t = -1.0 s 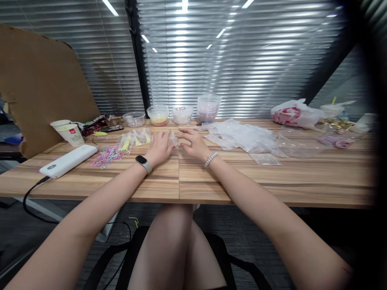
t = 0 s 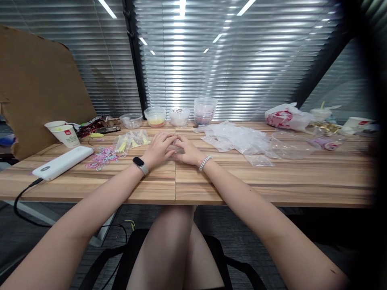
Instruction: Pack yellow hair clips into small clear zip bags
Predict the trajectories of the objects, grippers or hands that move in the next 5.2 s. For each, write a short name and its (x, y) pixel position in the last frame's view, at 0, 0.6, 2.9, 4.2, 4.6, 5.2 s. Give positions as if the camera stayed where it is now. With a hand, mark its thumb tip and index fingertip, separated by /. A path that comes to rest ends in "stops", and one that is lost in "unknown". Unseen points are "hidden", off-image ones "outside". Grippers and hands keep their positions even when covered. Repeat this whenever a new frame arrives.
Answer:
small pale hair clip: hidden hidden hidden (197, 125) (191, 131) (189, 133)
left hand: (175, 150)/(179, 138) (175, 150)/(177, 138) (175, 153)/(177, 140) (177, 155)/(180, 141) (181, 149)/(177, 135) (183, 150)/(180, 137)

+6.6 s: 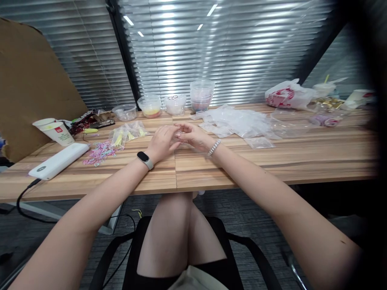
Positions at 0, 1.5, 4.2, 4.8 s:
small clear zip bag with yellow clip: (178, 135) (174, 133) (145, 131) (139, 126)
left hand: (180, 141)/(181, 128) (179, 140)/(178, 126) (150, 134)/(146, 119) (153, 136)/(149, 129)
right hand: (178, 136)/(176, 125) (179, 131)/(177, 128) (180, 143)/(174, 130) (201, 131)/(209, 122)

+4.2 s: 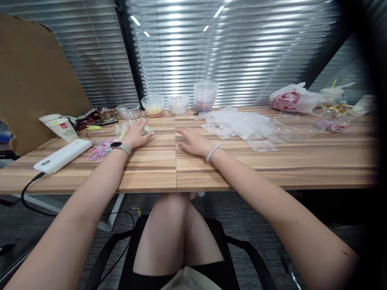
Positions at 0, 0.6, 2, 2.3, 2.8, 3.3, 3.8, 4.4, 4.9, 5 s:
small clear zip bag: hidden hidden hidden (204, 117) (180, 131) (177, 131) (177, 130) stops
left hand: (152, 133)/(148, 119) (155, 135)/(151, 129) (158, 137)/(154, 124) (162, 137)/(159, 123) (177, 141)/(170, 122) (179, 141)/(175, 121) (182, 140)/(178, 120) (179, 137)/(175, 122) (181, 138)/(174, 118) (180, 137)/(174, 117)
right hand: (181, 143)/(176, 130) (203, 132)/(211, 123) (218, 128)/(217, 126) (205, 118)/(204, 116) (188, 129)/(190, 118) (185, 132)/(185, 123) (182, 134)/(179, 125) stops

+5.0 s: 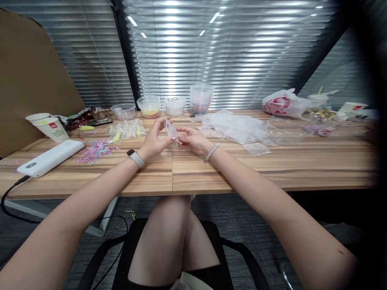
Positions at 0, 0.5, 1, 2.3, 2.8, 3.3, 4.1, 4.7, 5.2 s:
small clear zip bag: (171, 130) (170, 133) (172, 135) (175, 143) (176, 144) (177, 143) (172, 140) (170, 144) (169, 145)
left hand: (176, 140)/(170, 119) (174, 141)/(171, 123) (175, 145)/(175, 127) (178, 151)/(181, 135) (176, 150)/(182, 134) (175, 150)/(182, 131) (173, 146)/(170, 132) (171, 150)/(166, 143) (171, 151)/(166, 144)
right hand: (178, 138)/(175, 129) (182, 135)/(176, 127) (184, 135)/(177, 132) (176, 144)/(175, 149) (175, 145)/(177, 151) (176, 141)/(171, 142) (176, 143)/(172, 141) (176, 151)/(179, 150) (176, 151)/(180, 151)

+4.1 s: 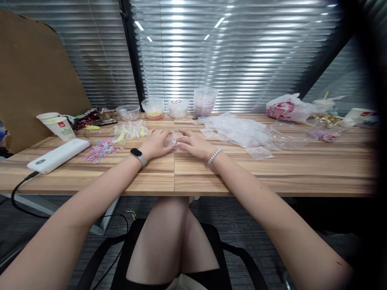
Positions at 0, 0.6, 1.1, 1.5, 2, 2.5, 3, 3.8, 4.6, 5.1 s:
left hand: (175, 147)/(173, 133) (174, 151)/(169, 144) (174, 152)/(169, 145) (174, 152)/(169, 147) (173, 152)/(170, 148) (174, 152)/(168, 149) (174, 152)/(169, 148) (174, 152)/(169, 148) (174, 147)/(164, 148) (174, 146)/(166, 147)
right hand: (179, 144)/(175, 142) (178, 152)/(182, 151) (179, 152)/(183, 152) (178, 153)/(181, 151) (178, 153)/(178, 150) (179, 154)/(180, 150) (179, 153)/(180, 151) (179, 154)/(181, 151) (179, 140)/(186, 151) (179, 137)/(187, 152)

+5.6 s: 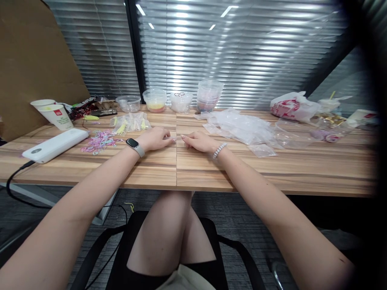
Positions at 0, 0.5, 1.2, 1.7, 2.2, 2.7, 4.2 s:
left hand: (176, 140)/(167, 142) (176, 146)/(174, 138) (177, 149)/(173, 140) (177, 147)/(175, 139) (177, 144)/(174, 140) (177, 143)/(174, 140) (176, 147)/(179, 132)
right hand: (181, 135)/(190, 147) (182, 146)/(189, 148) (185, 148)/(189, 148) stops

